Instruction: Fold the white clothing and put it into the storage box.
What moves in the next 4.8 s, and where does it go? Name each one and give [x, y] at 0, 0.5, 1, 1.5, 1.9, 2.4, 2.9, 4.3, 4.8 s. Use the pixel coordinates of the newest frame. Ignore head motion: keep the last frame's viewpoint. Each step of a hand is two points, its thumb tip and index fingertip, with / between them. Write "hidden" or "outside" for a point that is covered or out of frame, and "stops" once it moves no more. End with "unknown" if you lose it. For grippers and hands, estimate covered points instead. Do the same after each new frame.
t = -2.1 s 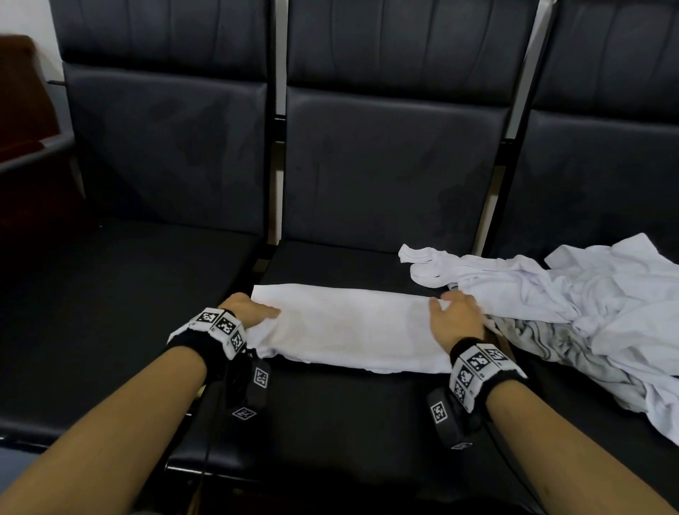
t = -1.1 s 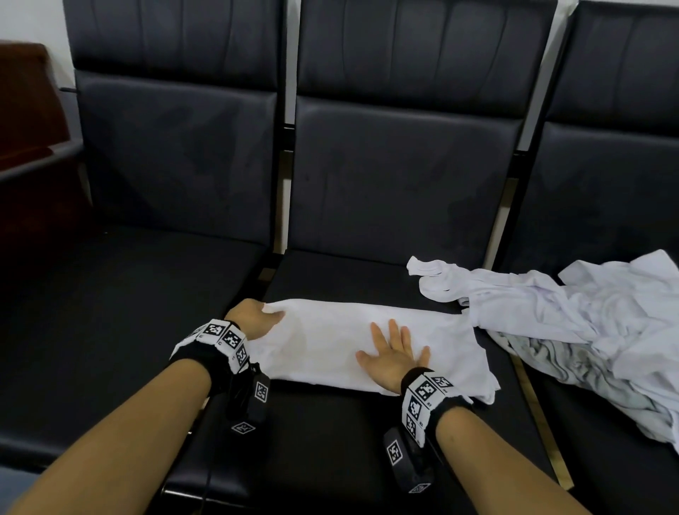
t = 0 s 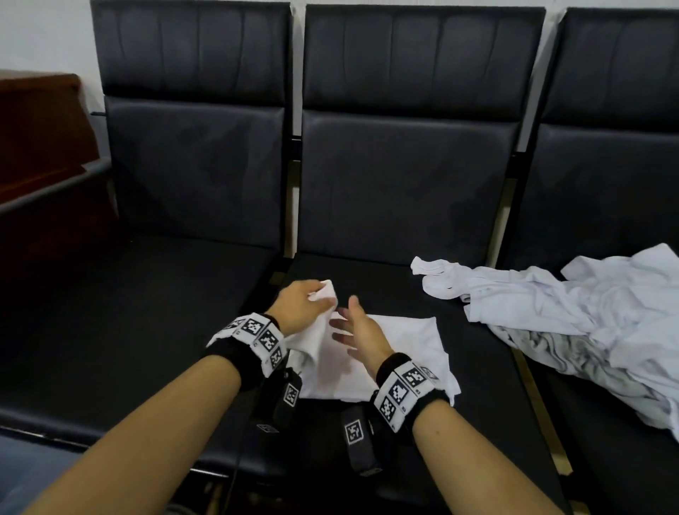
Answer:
folded white garment: [366, 356] [379, 357] [383, 354] [392, 355] [389, 355] [378, 364] [235, 334] outside outside
left hand: [334, 300]/[331, 300] [345, 312]/[362, 314] [334, 335]/[327, 338] [361, 348]/[338, 345] [370, 334]/[343, 340] [337, 339]/[328, 345] [171, 313]/[172, 321] outside unknown
right hand: [350, 297]/[330, 314] [374, 332]/[382, 332] [416, 347]/[411, 334] [443, 342]/[448, 332] [418, 334]/[436, 344] [418, 354]/[427, 339] [286, 293]/[309, 256] [90, 501]/[67, 473] [123, 501]/[115, 491]

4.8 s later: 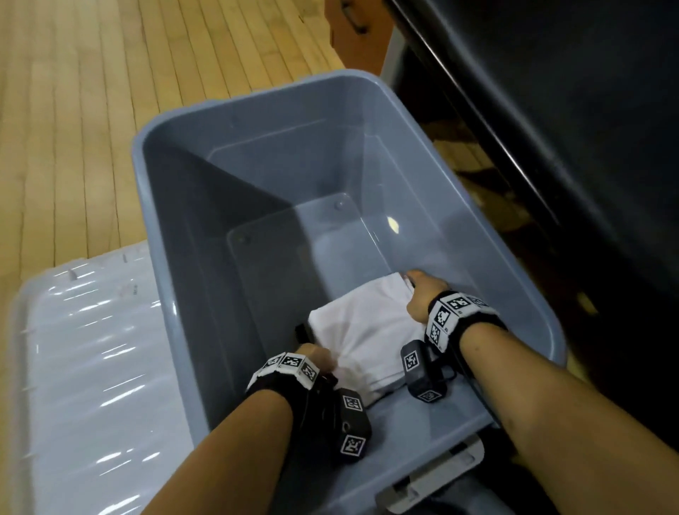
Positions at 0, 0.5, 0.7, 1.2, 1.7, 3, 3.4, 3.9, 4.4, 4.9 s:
folded white garment: [366, 334] [368, 335] [385, 341] [525, 407] stops
right hand: [416, 300]/[409, 280] [411, 304]/[406, 284] [407, 302]/[398, 290] [394, 318]/[400, 312] [430, 226]/[415, 223] unknown

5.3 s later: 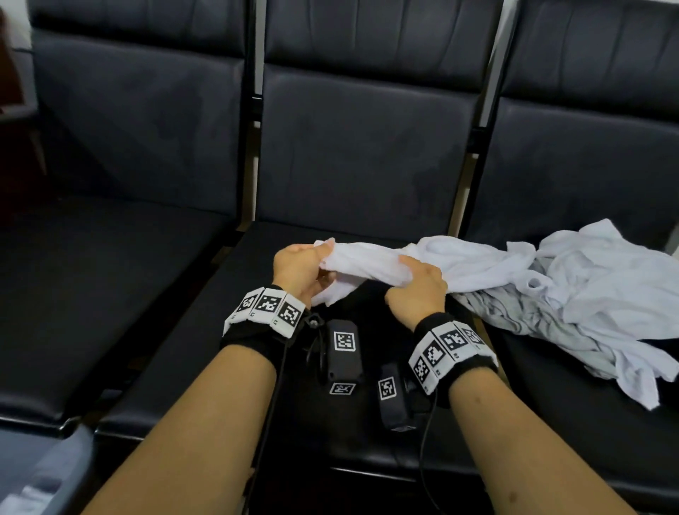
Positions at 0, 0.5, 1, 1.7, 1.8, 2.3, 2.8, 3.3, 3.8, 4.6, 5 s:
white tank top: [408, 265] [383, 271] [375, 272] [346, 276] [335, 276] [329, 263] [342, 262] [345, 295] [328, 297] [301, 257] [306, 281]
left hand: [334, 243]/[329, 251] [291, 236]/[294, 244] [293, 236]/[303, 232] [336, 247]/[328, 239] [315, 235]/[304, 234] [249, 208]/[266, 222] [249, 221]/[252, 204] [353, 285]/[338, 268] [304, 278]/[295, 259] [174, 226]/[176, 201] [198, 228]/[207, 242]
right hand: [397, 290]/[394, 259] [396, 295]/[399, 259] [386, 310]/[360, 299] [349, 246]/[338, 246] [380, 257]/[360, 246] [396, 246]/[387, 258] [430, 221]/[413, 217] [342, 259]/[344, 195] [401, 265]/[430, 210] [442, 220]/[441, 201] [417, 256]/[416, 266]

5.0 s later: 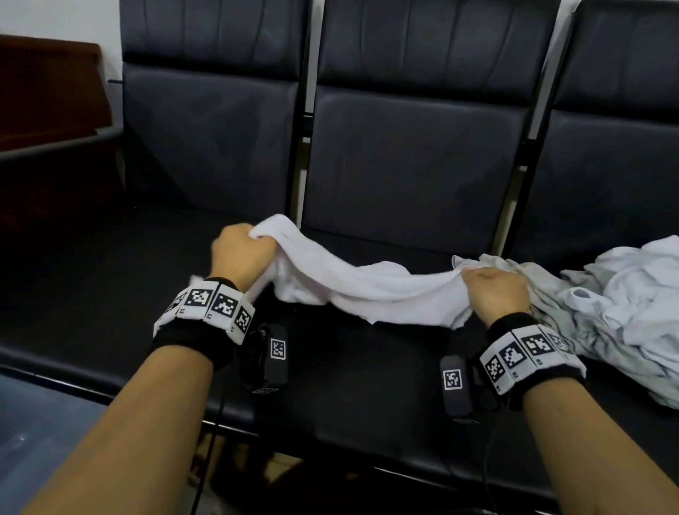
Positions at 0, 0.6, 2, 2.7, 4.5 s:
white tank top: [355, 287] [389, 292] [382, 309] [371, 320] [389, 139]
left hand: [262, 234]/[268, 248] [406, 335]/[383, 289] [332, 227]/[315, 214] [313, 285]/[312, 285] [268, 21]/[266, 22]
right hand: [464, 268]/[462, 277] [407, 260]/[400, 263] [442, 238]/[447, 233] [405, 339]/[410, 344] [498, 65]/[482, 60]

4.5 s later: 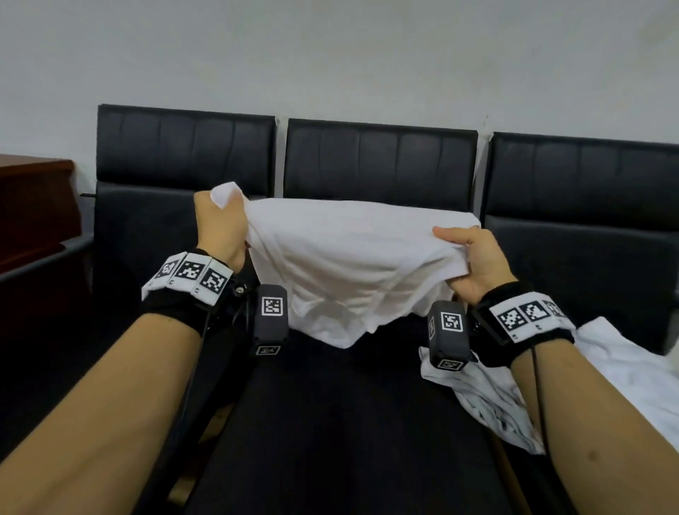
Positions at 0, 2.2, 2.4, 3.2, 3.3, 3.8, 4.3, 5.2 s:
white tank top: [350, 263] [352, 425] [352, 425] [352, 425] [361, 429] [358, 413] [367, 428] [369, 430]
left hand: [238, 200]/[237, 205] [320, 355]/[310, 337] [319, 360]/[312, 342] outside outside [332, 512]/outside [314, 502]/[308, 499] [314, 385]/[319, 394]
right hand: [430, 237]/[417, 230] [382, 364]/[404, 352] [385, 361]/[405, 348] outside outside outside [417, 485]/[408, 503] [421, 403]/[424, 380]

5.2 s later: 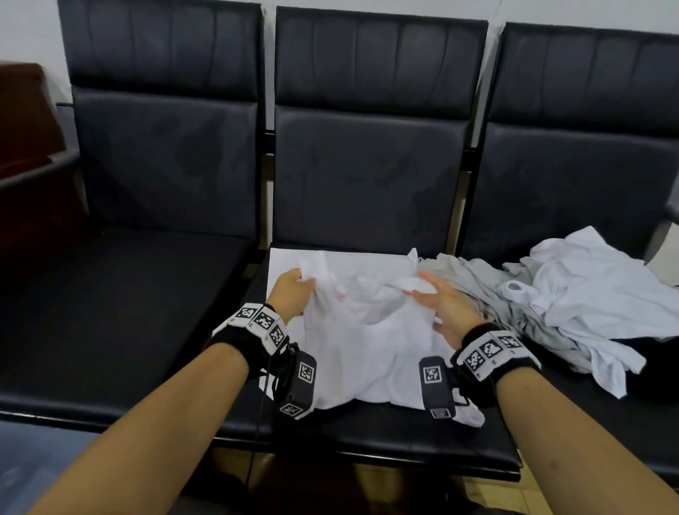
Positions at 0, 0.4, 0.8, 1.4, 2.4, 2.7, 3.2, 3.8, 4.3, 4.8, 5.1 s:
white tank top: [363, 331] [365, 339] [371, 303] [376, 294] [355, 328] [356, 323] [354, 308] [355, 313] stops
left hand: [311, 278]/[316, 284] [307, 262]/[317, 268] [326, 200]/[326, 198] [325, 181]/[321, 164] [318, 258]/[314, 248] [312, 253]/[301, 245] [316, 321]/[303, 314] [300, 344]/[276, 354] [301, 307]/[290, 316] [281, 338]/[275, 341] [244, 317]/[245, 318]
right hand: [410, 290]/[414, 273] [418, 281]/[414, 266] [459, 206]/[471, 183] [474, 189]/[480, 167] [382, 256]/[382, 248] [391, 256]/[393, 249] [412, 309]/[409, 305] [439, 341]/[444, 341] [435, 334]/[436, 335] [452, 344]/[455, 349] [472, 340]/[473, 329]

